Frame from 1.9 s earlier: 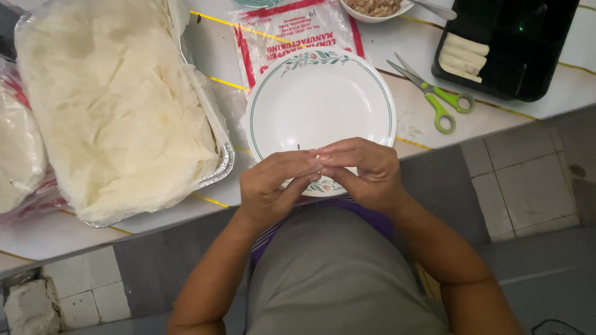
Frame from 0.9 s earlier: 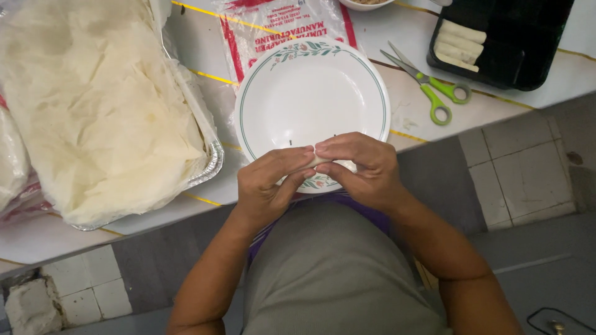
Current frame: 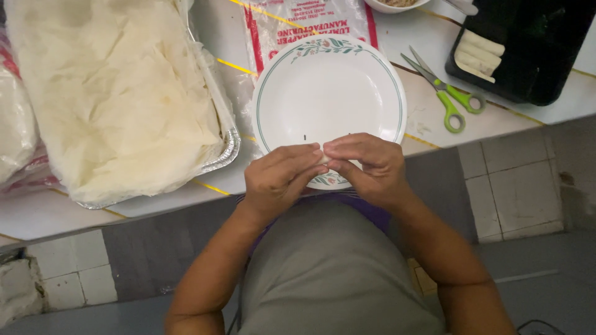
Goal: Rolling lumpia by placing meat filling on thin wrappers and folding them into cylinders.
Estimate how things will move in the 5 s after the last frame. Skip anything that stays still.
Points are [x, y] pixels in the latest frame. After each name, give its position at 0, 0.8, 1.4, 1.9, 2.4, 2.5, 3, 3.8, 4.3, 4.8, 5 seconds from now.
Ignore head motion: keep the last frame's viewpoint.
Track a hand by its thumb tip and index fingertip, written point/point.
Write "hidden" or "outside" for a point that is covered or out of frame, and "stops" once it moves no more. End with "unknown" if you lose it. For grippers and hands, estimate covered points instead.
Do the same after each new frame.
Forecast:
rolled lumpia: [322, 158] [319, 161] [317, 158] [313, 158] [316, 157] [316, 156] [318, 161] [314, 160] [321, 154] [333, 150] [334, 150]
left hand: [323, 167]/[322, 153] [321, 167]/[311, 142] [321, 164]/[310, 145] [310, 161]/[308, 148] [312, 161]/[312, 143] [315, 161]/[316, 145] [322, 166]/[320, 149] [322, 167]/[317, 140] [331, 161]/[329, 142] [340, 157]/[341, 140] [342, 158]/[342, 141]
right hand: [330, 163]/[327, 150] [331, 158]/[327, 149] [325, 168]/[327, 147] [322, 168]/[323, 147] [327, 176]/[337, 124] [327, 174]/[333, 130] [327, 165]/[323, 151] [331, 169]/[337, 129] [445, 132]/[454, 121] [458, 123]/[467, 114] [461, 127]/[469, 118]

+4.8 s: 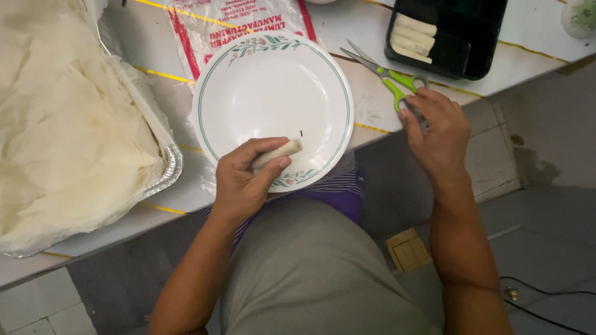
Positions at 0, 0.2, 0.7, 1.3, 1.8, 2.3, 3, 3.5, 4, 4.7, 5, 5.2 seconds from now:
rolled lumpia: [278, 154] [279, 154] [278, 153] [277, 149] [284, 146] [317, 127] [357, 118] [353, 120] [352, 122] [350, 124] stops
green-handled scissors: [386, 74] [386, 74] [386, 74] [399, 93] [405, 108] [401, 143] [385, 156] [382, 156] [380, 158] [379, 160] [382, 154] [386, 150]
left hand: [287, 159]/[285, 142] [289, 160]/[287, 143] [287, 159]/[285, 142] [286, 154]/[284, 137] [295, 151]/[293, 134] [325, 135]/[324, 114] [367, 126]/[370, 108] [364, 128]/[368, 109] [364, 129]/[369, 112] [362, 129]/[367, 113] [359, 131]/[365, 115] [355, 130]/[362, 115]
right hand: [399, 108]/[406, 98] [404, 111]/[410, 102] [408, 110]/[419, 101] [408, 126]/[421, 106] [407, 136]/[415, 113] [388, 183]/[391, 147] [388, 197]/[377, 167] [386, 197]/[373, 170] [385, 196]/[371, 172] [381, 199]/[370, 175] [381, 191]/[371, 169] [382, 188]/[373, 162]

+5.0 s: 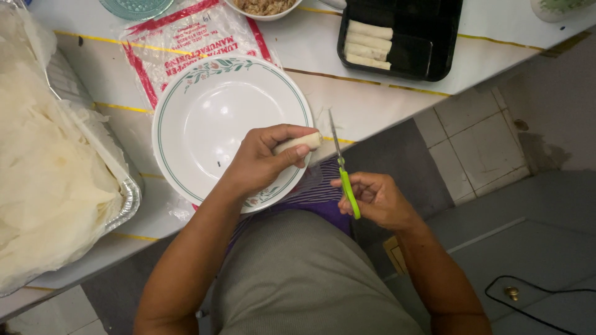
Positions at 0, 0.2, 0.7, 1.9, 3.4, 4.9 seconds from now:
rolled lumpia: [297, 144] [296, 144] [288, 134] [246, 157] [246, 177] [230, 173]
green-handled scissors: [342, 167] [345, 163] [354, 115] [325, 99] [315, 102] [315, 102]
left hand: [308, 149]/[315, 132] [304, 148]/[312, 132] [295, 135]/[301, 120] [248, 163]/[251, 144] [247, 194]/[234, 166] [226, 176]/[246, 158]
right hand: [344, 205]/[335, 182] [345, 202]/[336, 175] [358, 153]/[369, 118] [345, 129]/[351, 102] [264, 175]/[259, 161] [345, 131]/[351, 119]

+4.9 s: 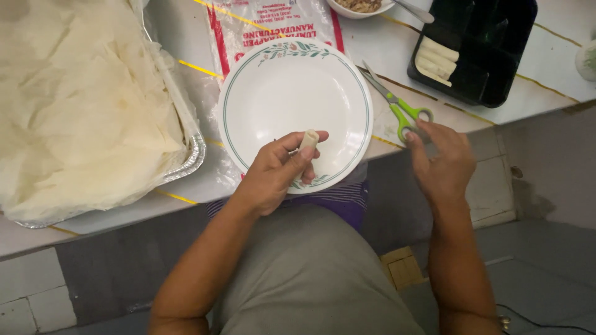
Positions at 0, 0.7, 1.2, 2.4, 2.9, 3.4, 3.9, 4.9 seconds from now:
rolled lumpia: [306, 147] [307, 152] [307, 151] [364, 128] [366, 130] [363, 131] [362, 133] [361, 138]
green-handled scissors: [394, 100] [402, 109] [405, 126] [395, 162] [392, 163] [389, 163] [387, 165] [383, 171]
left hand: [308, 148]/[321, 137] [319, 158]/[319, 142] [319, 158]/[320, 145] [376, 137]/[379, 125] [377, 138]/[382, 126] [373, 140]/[379, 129] [373, 141]/[378, 130] [368, 137]/[377, 137]
right hand: [408, 133]/[417, 123] [412, 141]/[424, 124] [420, 152]/[429, 126] [398, 206]/[391, 173] [395, 207]/[382, 176] [390, 205]/[380, 176] [388, 205]/[379, 178] [385, 210]/[376, 184]

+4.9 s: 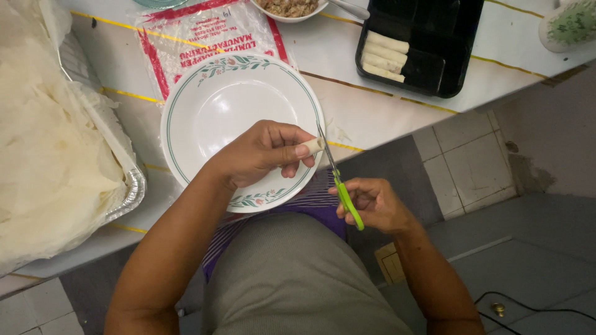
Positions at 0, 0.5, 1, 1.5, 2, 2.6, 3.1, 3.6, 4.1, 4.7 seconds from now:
rolled lumpia: [302, 151] [300, 150] [298, 153] [295, 154] [291, 152] [293, 147] [279, 150] [269, 162] [260, 164] [251, 163]
green-handled scissors: [337, 179] [336, 178] [334, 180] [333, 181] [346, 163] [359, 106] [349, 93] stops
left hand: [307, 150]/[321, 147] [309, 151]/[320, 147] [307, 152]/[318, 149] [304, 150]/[318, 151] [299, 144]/[314, 151] [297, 144]/[312, 142] [289, 154]/[294, 132] [279, 168]/[266, 133] [258, 176]/[256, 153] [247, 174]/[250, 153]
right hand: [344, 219]/[334, 191] [342, 218]/[332, 190] [339, 219]/[329, 193] [338, 217]/[329, 193] [347, 201]/[346, 173] [373, 135]/[386, 124] [300, 166]/[296, 126] [280, 180]/[270, 142] [275, 169]/[272, 152] [258, 190]/[252, 138]

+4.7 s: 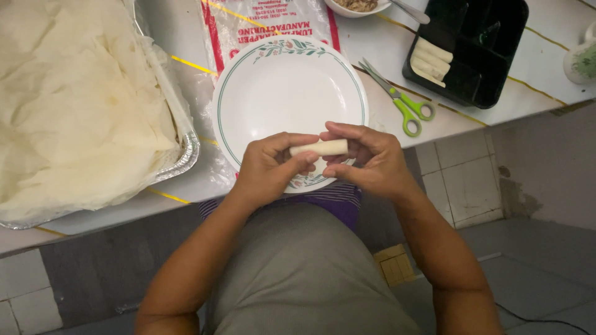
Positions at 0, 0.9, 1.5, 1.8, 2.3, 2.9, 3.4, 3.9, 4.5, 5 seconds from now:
rolled lumpia: [319, 149] [321, 148] [330, 153] [351, 152] [462, 83] [450, 77] [441, 78] [446, 76] [453, 41] [453, 41]
left hand: [313, 159]/[317, 140] [320, 163]/[317, 137] [324, 165]/[323, 144] [345, 163]/[343, 133] [358, 159]/[348, 113] [370, 135]/[362, 95] [385, 132]/[374, 97] [380, 146]/[378, 116] [371, 147]/[369, 123] [372, 145]/[371, 121]
right hand: [324, 176]/[325, 125] [327, 168]/[337, 120] [340, 161]/[342, 140] [360, 162]/[363, 144] [463, 90]/[471, 78] [451, 83]/[454, 74] [446, 84]/[443, 76] [455, 82]/[450, 72] [453, 60]/[472, 30] [493, 61]/[494, 28]

